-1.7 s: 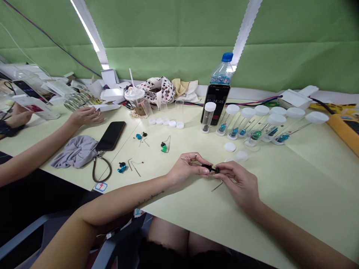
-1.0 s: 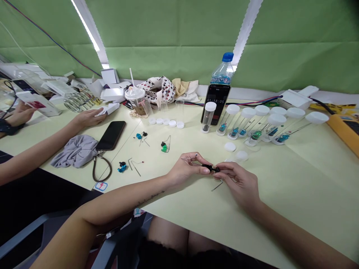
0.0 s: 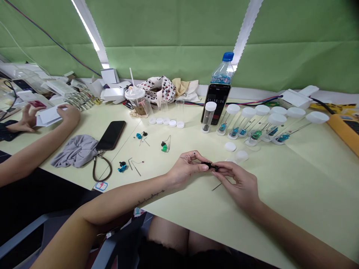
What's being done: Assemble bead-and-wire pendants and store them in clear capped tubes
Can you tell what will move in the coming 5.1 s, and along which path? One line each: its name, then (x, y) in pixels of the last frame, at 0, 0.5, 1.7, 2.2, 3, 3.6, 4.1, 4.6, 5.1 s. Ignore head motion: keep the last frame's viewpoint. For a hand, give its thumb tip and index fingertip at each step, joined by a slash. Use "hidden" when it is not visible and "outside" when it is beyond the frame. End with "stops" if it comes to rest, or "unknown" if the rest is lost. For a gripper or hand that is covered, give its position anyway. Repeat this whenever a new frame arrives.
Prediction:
left hand: (210, 168)/(205, 164) (211, 170)/(206, 165) (212, 171)/(208, 166) (212, 171)/(207, 166) (211, 171)/(206, 166) (211, 172)/(207, 168) (213, 175)/(207, 169) stops
right hand: (217, 174)/(216, 167) (217, 173)/(216, 169) (218, 173)/(219, 169) (218, 172)/(220, 170) (217, 172)/(219, 169) (218, 173)/(220, 172) (220, 171)/(217, 174) (221, 174)/(217, 173) (217, 177)/(215, 170)

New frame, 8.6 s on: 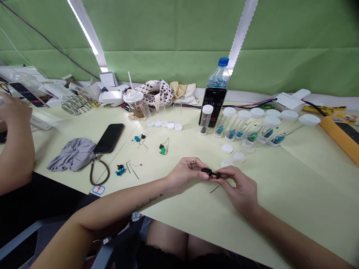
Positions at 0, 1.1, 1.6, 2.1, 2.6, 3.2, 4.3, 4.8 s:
right hand: (218, 176)/(217, 174) (214, 178)/(217, 179) (214, 179)/(217, 180) (214, 178)/(217, 181) (214, 178)/(216, 181) (214, 178)/(216, 168) (218, 176)/(213, 174) (218, 176)/(215, 171)

